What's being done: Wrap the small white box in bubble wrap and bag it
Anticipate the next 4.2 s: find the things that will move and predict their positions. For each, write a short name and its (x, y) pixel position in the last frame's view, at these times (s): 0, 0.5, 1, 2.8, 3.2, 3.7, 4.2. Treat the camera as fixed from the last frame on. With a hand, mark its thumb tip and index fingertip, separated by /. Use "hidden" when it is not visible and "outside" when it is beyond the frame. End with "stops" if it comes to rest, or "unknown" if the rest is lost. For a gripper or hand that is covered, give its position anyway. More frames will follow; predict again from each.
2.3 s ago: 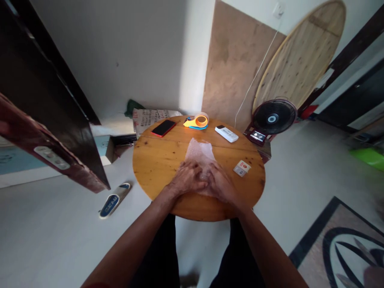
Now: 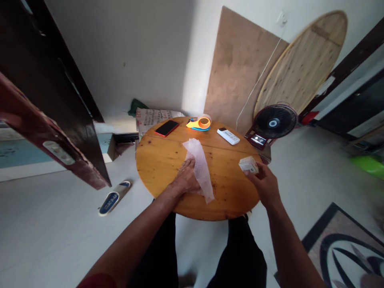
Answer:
small white box: (248, 166) (149, 170) (196, 153) (208, 165) (211, 167) stops
pink bubble wrap sheet: (200, 168) (199, 165) (202, 169) (206, 172) stops
left hand: (203, 184)/(201, 168) (204, 170)/(201, 170) (205, 180)/(203, 165) (199, 176)/(200, 159) (199, 176)/(200, 159) (198, 179)/(199, 165) (198, 190)/(203, 179)
right hand: (244, 171)/(249, 162) (150, 180)/(158, 167) (196, 157)/(197, 152) (213, 171)/(214, 155) (221, 161)/(222, 153) (224, 160)/(225, 152) (222, 163)/(220, 159)

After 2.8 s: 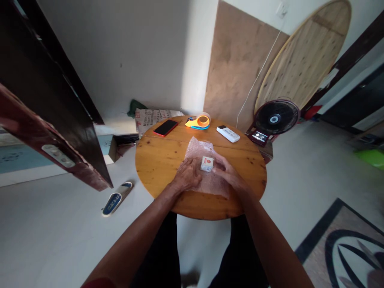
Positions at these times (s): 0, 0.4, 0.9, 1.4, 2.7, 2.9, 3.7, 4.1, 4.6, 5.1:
pink bubble wrap sheet: (206, 171) (207, 170) (208, 170) (208, 170) (210, 159) (209, 159) (209, 162) (208, 162) (204, 161) (203, 162)
left hand: (199, 175)/(200, 158) (199, 175)/(199, 158) (198, 178)/(198, 164) (198, 189)/(203, 178) (208, 160)/(204, 155) (210, 161)/(205, 160) (209, 164)/(204, 164) (211, 166)/(206, 162) (200, 163)/(198, 162) (191, 164)/(185, 162)
right hand: (213, 170)/(214, 154) (221, 160)/(222, 151) (224, 159)/(225, 151) (222, 162)/(220, 158) (221, 162)/(219, 161) (221, 162)/(218, 161) (224, 168)/(225, 170) (219, 170)/(215, 165) (212, 172)/(207, 167) (212, 172)/(205, 167)

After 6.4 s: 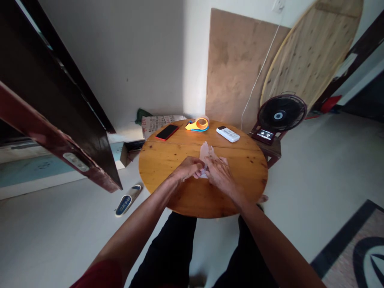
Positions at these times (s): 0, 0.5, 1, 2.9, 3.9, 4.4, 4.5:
left hand: (203, 168)/(206, 170) (206, 168)/(209, 168) (206, 169)/(210, 167) (207, 167)/(205, 165) (203, 171)/(207, 164) (204, 171)/(211, 164) (204, 171)/(210, 165)
right hand: (208, 169)/(204, 162) (228, 171)/(228, 165) (221, 169)/(223, 172) (209, 171)/(200, 164) (210, 155)/(208, 158) (209, 154)/(206, 146) (213, 152)/(212, 145)

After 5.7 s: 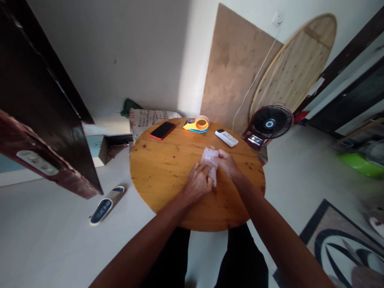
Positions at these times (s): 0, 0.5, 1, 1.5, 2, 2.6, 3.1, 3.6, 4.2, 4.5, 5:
pink bubble wrap sheet: (210, 164) (211, 169) (211, 177) (210, 180) (210, 182) (212, 180) (214, 181) (213, 182) (212, 183) stops
left hand: (208, 177)/(214, 170) (207, 177)/(208, 168) (206, 177)/(209, 167) (207, 179)/(209, 174) (207, 178)/(209, 176) (211, 179)/(210, 174) (215, 185)/(215, 174) (215, 185)/(216, 175) (214, 182)/(215, 176) (215, 185)/(215, 176) (216, 185)/(215, 175)
right hand: (212, 158)/(214, 158) (215, 166)/(218, 166) (215, 174)/(214, 174) (212, 186)/(211, 180) (213, 189)/(209, 179) (217, 181)/(213, 178) (221, 175)/(215, 175) (217, 182)/(213, 173) (216, 184)/(213, 175) (217, 183)/(214, 175) (221, 181)/(218, 174)

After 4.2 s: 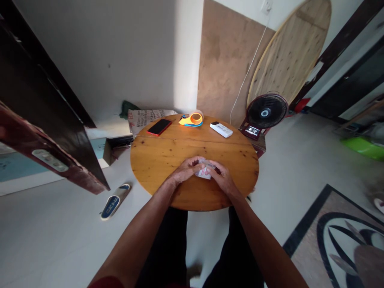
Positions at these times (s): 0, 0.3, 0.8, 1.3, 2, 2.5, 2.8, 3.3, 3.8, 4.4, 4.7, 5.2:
right hand: (209, 169)/(206, 162) (209, 168)/(207, 162) (213, 166)/(211, 160) (211, 160)/(207, 161) (208, 169)/(202, 166) (206, 174)/(204, 164) (205, 171)/(204, 163) (206, 172)/(206, 162) (206, 172)/(204, 164) (209, 172)/(209, 159) (206, 173)/(206, 161) (205, 174)/(204, 163)

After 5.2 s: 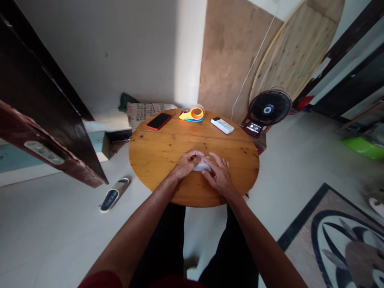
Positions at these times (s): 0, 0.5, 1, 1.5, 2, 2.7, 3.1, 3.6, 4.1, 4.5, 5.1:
right hand: (205, 171)/(204, 159) (204, 172)/(204, 161) (209, 169)/(210, 157) (206, 172)/(203, 160) (210, 170)/(211, 155) (207, 170)/(208, 156) (207, 171)/(206, 157) (208, 171)/(209, 154) (208, 170)/(208, 156) (209, 169)/(210, 157) (207, 153)/(206, 154)

